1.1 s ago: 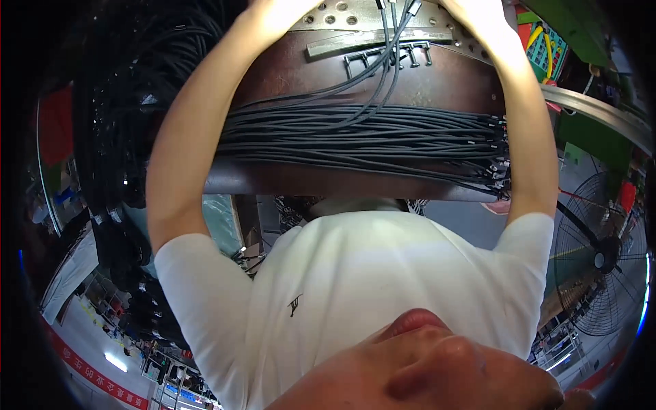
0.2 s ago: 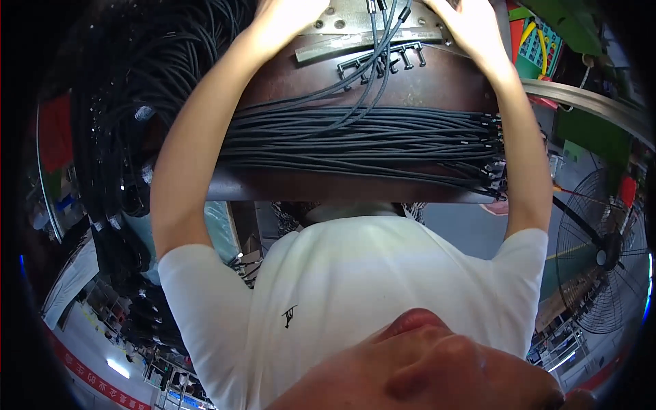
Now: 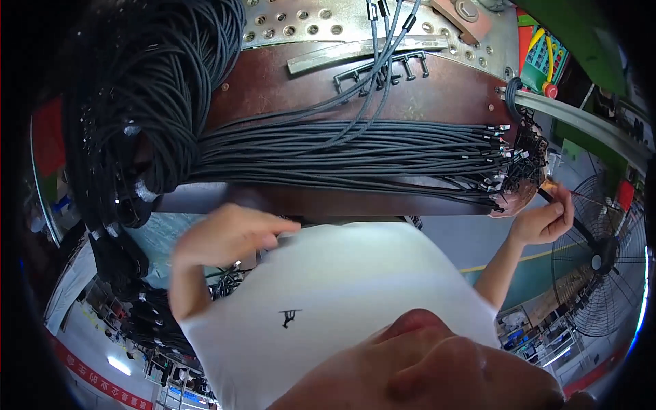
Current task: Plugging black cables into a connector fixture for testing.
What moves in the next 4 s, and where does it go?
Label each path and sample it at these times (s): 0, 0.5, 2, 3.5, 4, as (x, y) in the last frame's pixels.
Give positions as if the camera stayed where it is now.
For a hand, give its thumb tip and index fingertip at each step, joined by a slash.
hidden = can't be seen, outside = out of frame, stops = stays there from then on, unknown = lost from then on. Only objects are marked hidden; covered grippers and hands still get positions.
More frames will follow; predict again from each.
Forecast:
small bunch of black cables with metal plugs: hidden hidden (270, 121) (394, 154) (374, 156)
left hand: (277, 247)/(290, 225) (267, 181)/(262, 175) (266, 121)/(268, 103) (403, 166)/(410, 152) (376, 166)/(396, 149)
right hand: (557, 202)/(565, 192) (449, 189)/(452, 179) (566, 189)/(578, 175) (425, 118)/(404, 118) (403, 160)/(401, 118)

